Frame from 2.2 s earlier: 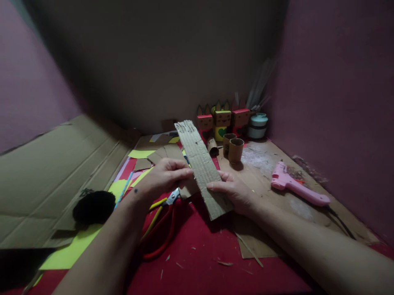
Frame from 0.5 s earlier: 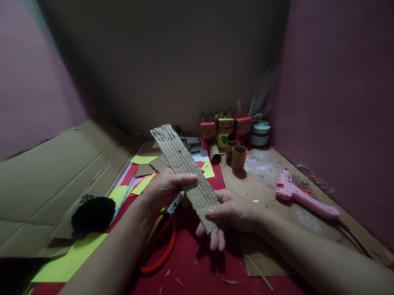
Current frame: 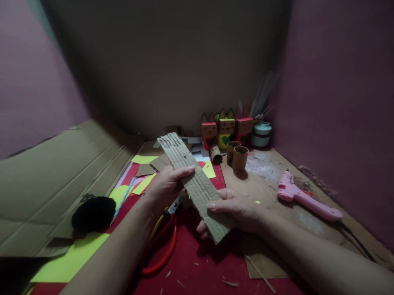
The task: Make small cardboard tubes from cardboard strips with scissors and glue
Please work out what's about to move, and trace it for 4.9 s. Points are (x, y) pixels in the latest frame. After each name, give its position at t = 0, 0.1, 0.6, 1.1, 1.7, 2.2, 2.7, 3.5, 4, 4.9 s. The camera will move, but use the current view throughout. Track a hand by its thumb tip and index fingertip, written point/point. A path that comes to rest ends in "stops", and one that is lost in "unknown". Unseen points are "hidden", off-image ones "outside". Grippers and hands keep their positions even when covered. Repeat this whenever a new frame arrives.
corrugated cardboard strip: (195, 184) (201, 189) (205, 195) (191, 176) (188, 171) (192, 176) (206, 183) (241, 198) (273, 246) outside
left hand: (198, 170)/(198, 170) (202, 173)/(202, 175) (205, 179)/(205, 181) (198, 172)/(197, 172) (196, 173)/(196, 171) (198, 178)/(200, 173) (209, 182)/(208, 186) (205, 202)/(198, 170) (246, 234)/(244, 237) (246, 205)/(234, 172)
right hand: (209, 208)/(199, 212) (209, 203)/(199, 209) (209, 200)/(195, 204) (209, 208)/(198, 205) (210, 193)/(214, 186) (216, 189)/(208, 171) (223, 210)/(212, 211) (253, 201)/(241, 192) unknown

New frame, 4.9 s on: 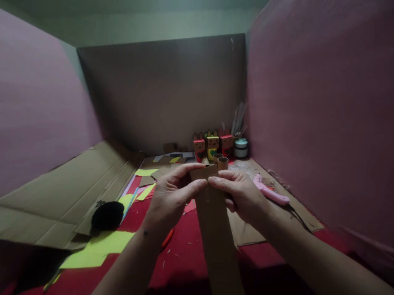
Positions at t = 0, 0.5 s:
corrugated cardboard strip: (216, 232) (216, 243)
left hand: (208, 180)/(205, 167) (204, 193)/(196, 181)
right hand: (208, 178)/(209, 190) (206, 189)/(208, 202)

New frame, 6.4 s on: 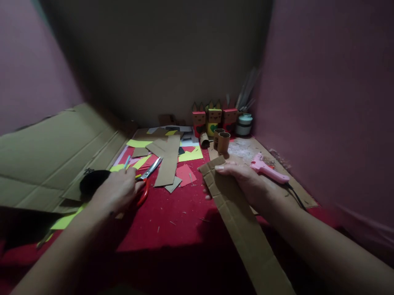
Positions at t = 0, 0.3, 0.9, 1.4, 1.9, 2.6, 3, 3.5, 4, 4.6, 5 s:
corrugated cardboard strip: (243, 227) (212, 191) (197, 201) (194, 207) (192, 202) (194, 189) (194, 181) (192, 179) (194, 177) (195, 178) (191, 178)
left hand: (145, 180)/(140, 182) (198, 183)/(201, 176) (188, 199)/(196, 193) (184, 241)/(194, 237) (176, 243)/(194, 229) (184, 224)/(195, 216) (190, 210)/(193, 215) (198, 210)/(187, 213) (193, 205)/(188, 209) (196, 202)/(195, 204) (196, 205)/(190, 211)
right hand: (213, 170)/(213, 178) (202, 134)/(197, 136) (206, 206)/(199, 209) (208, 230)/(201, 232) (209, 225)/(201, 230) (205, 212)/(202, 216) (201, 208)/(204, 213) (202, 202)/(204, 201) (201, 200)/(204, 198) (201, 204)/(197, 192) (200, 205)/(198, 196)

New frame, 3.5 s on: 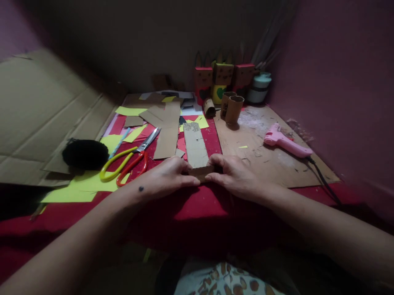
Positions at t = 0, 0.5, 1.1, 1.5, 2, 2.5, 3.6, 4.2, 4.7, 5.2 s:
corrugated cardboard strip: (196, 151) (198, 149) (201, 150) (195, 149) (194, 149) (190, 148) (193, 138) (189, 126) (187, 114) (202, 122)
left hand: (204, 184)/(192, 187) (197, 179)/(192, 183) (202, 176)/(201, 178) (202, 178)/(195, 184) (204, 175)/(191, 182) (202, 175)/(189, 184) (196, 171)/(186, 172) (202, 150)/(199, 159) (201, 148)/(200, 158) (206, 152)/(203, 157)
right hand: (208, 176)/(211, 175) (207, 174)/(211, 172) (207, 178)/(203, 166) (206, 179)/(204, 169) (204, 174)/(205, 160) (200, 176)/(203, 163) (200, 168)/(204, 159) (197, 166)/(196, 159) (196, 160)/(199, 160) (205, 138)/(202, 151)

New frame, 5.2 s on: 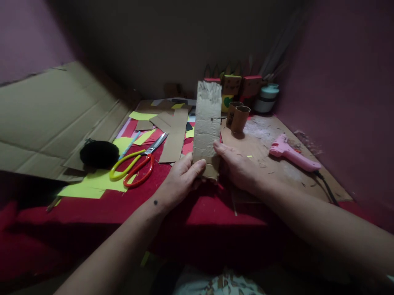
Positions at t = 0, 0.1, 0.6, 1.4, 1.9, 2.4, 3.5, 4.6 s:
corrugated cardboard strip: (207, 131) (208, 134) (209, 135) (200, 138) (201, 132) (201, 128) (195, 132) (191, 132)
left hand: (209, 160)/(207, 164) (209, 162)/(201, 154) (213, 169)/(202, 165) (208, 167)/(198, 165) (209, 167)/(197, 164) (208, 164)/(195, 147) (204, 162)/(202, 172) (207, 165)/(206, 174)
right hand: (209, 146)/(206, 158) (210, 147)/(206, 155) (205, 152)/(208, 160) (199, 180)/(200, 161) (201, 177)/(203, 164) (198, 174)/(203, 160) (197, 171)/(196, 160) (200, 175)/(198, 163)

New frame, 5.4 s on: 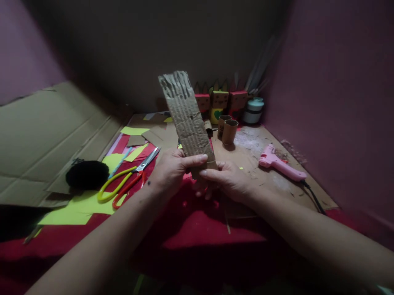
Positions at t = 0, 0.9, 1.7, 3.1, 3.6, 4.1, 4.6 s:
corrugated cardboard strip: (188, 125) (193, 144) (188, 140) (196, 137) (202, 134) (201, 134) (203, 138)
left hand: (210, 158)/(209, 164) (201, 151)/(203, 161) (201, 158)/(203, 162) (202, 163)/(203, 157) (203, 159)/(201, 155) (201, 161)/(199, 155) (202, 160)/(203, 153)
right hand: (198, 173)/(197, 181) (201, 165)/(191, 168) (203, 161)/(196, 163) (205, 163)/(206, 158) (207, 161)/(210, 155) (206, 164)/(205, 156) (203, 162)/(202, 155)

